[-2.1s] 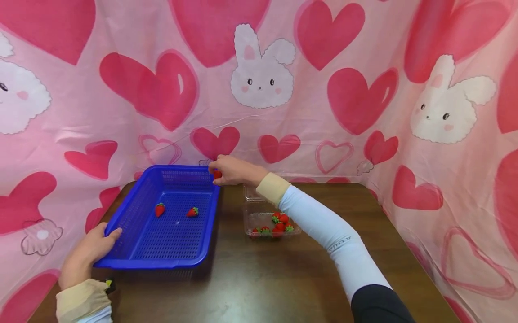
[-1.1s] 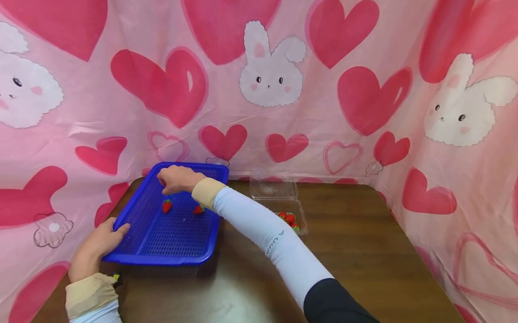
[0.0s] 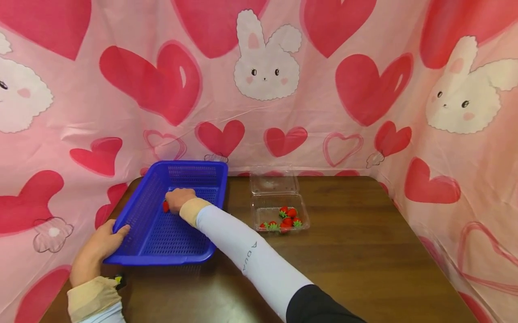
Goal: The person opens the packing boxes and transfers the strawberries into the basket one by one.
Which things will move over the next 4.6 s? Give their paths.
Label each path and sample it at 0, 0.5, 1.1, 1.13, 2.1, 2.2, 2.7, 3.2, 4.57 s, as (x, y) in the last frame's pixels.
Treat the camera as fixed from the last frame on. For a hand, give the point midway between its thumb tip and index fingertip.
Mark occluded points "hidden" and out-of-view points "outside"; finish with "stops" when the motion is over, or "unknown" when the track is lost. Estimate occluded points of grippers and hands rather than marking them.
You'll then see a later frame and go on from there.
red strawberry: (284, 212) (284, 212) (284, 212) (284, 212) (284, 212) (284, 212) (284, 212) (280, 210) (252, 188)
right hand: (169, 206) (160, 196) (185, 172) (189, 170) (273, 190) (275, 197) (281, 211) (279, 214) (250, 193)

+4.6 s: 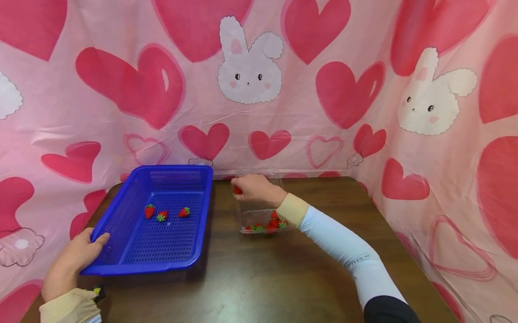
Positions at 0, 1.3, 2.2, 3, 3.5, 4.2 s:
red strawberry: (238, 190) (167, 213) hidden (180, 229) stops
right hand: (236, 196) (162, 220) (174, 233) (172, 210) (208, 187) (259, 196)

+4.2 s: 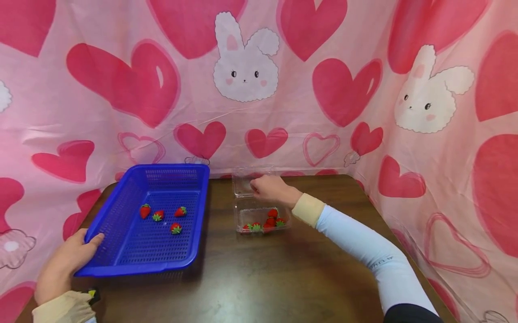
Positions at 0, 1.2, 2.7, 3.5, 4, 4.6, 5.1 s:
red strawberry: (273, 214) hidden (269, 208) (257, 188) hidden hidden hidden
right hand: (256, 194) (270, 214) (268, 212) (260, 193) (236, 177) (202, 180) (181, 196)

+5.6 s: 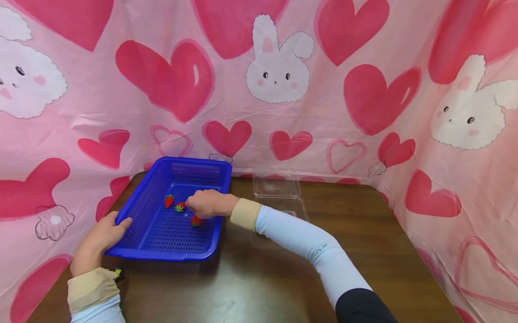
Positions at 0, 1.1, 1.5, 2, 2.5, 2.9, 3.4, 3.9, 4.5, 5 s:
red strawberry: (289, 226) (289, 226) (289, 226) (289, 226) (289, 226) (289, 226) (288, 225) (288, 224) (286, 222) (286, 207)
right hand: (194, 214) (209, 191) (229, 186) (255, 194) (283, 218) (285, 224) (285, 225) (283, 225) (283, 224) (283, 213)

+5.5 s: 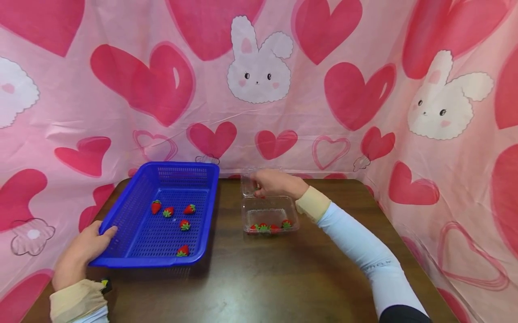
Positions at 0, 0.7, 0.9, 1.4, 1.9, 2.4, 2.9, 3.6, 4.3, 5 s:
red strawberry: (257, 186) (209, 190) (194, 197) (164, 224) (173, 244) (182, 249) (191, 254) stops
right hand: (254, 193) (205, 196) (190, 201) (160, 231) (169, 251) (174, 256) (178, 243) (217, 197) (265, 215) (261, 228)

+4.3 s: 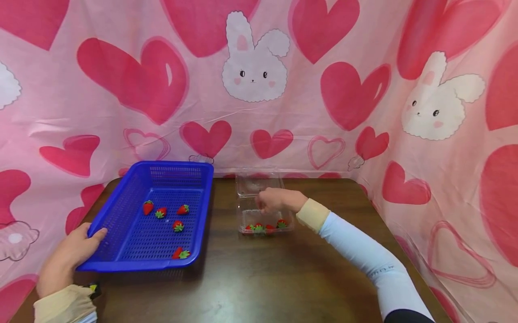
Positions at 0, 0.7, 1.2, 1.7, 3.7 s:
red strawberry: (259, 227) (259, 227) (257, 221) (255, 210) (179, 215)
right hand: (260, 214) (256, 228) (254, 229) (252, 217) (174, 220)

